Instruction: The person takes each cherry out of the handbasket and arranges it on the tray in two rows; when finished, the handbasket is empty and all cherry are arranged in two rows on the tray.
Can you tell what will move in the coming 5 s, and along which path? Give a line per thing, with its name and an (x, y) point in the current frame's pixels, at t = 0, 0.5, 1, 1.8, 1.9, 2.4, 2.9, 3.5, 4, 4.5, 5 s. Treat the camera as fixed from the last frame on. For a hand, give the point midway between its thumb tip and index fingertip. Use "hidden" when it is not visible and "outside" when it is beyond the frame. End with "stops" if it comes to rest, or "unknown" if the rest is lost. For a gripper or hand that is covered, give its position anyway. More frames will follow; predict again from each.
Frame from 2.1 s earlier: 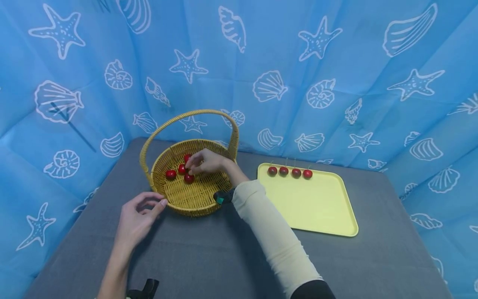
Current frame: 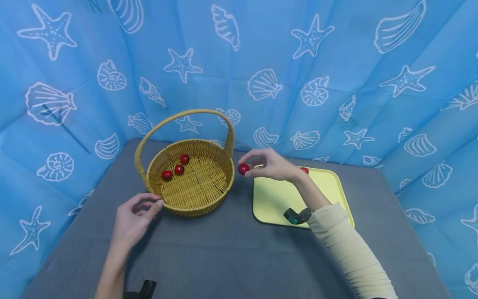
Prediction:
red cherry: (243, 169) (267, 182) (269, 190) stops
right hand: (248, 171) (271, 184) (273, 193) (276, 187) (273, 183) (246, 175) (220, 169) (193, 162) (187, 159) (184, 164) (182, 170)

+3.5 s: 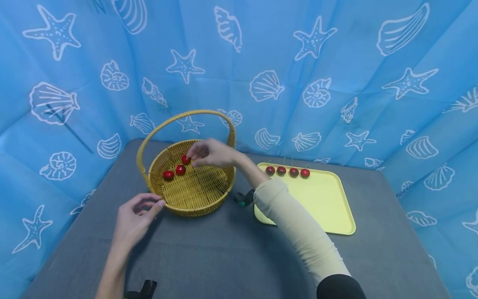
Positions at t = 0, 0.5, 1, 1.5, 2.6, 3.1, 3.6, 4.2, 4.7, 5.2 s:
red cherry: (180, 170) (180, 170) (180, 170) (179, 172) (176, 180) (182, 177) (209, 162) (272, 168) (282, 185) (284, 190)
right hand: (195, 162) (189, 159) (185, 164) (184, 171) (180, 183) (186, 179) (214, 163) (276, 170) (287, 188) (287, 194)

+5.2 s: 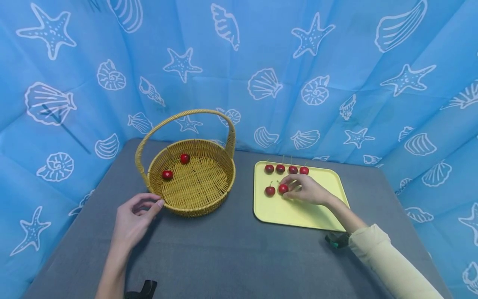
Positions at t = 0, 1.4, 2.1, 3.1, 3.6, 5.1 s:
red cherry: (184, 159) (184, 159) (184, 159) (182, 167) (187, 169) (291, 177)
right hand: (287, 192) (220, 162) (193, 156) (187, 165) (189, 171) (295, 181)

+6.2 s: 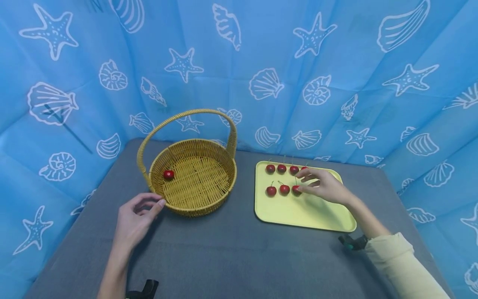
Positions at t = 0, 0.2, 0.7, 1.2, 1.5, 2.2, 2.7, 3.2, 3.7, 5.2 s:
red cherry: (169, 174) (169, 174) (169, 174) (169, 174) (169, 174) (169, 174) (169, 174) (167, 177) (171, 173) (312, 183)
left hand: (167, 198) (167, 198) (167, 199) (167, 199) (167, 199) (167, 198) (167, 198) (167, 198) (167, 198) (160, 208)
right hand: (302, 183) (293, 176) (250, 168) (205, 164) (194, 164) (187, 166) (174, 173) (172, 178) (174, 176) (314, 185)

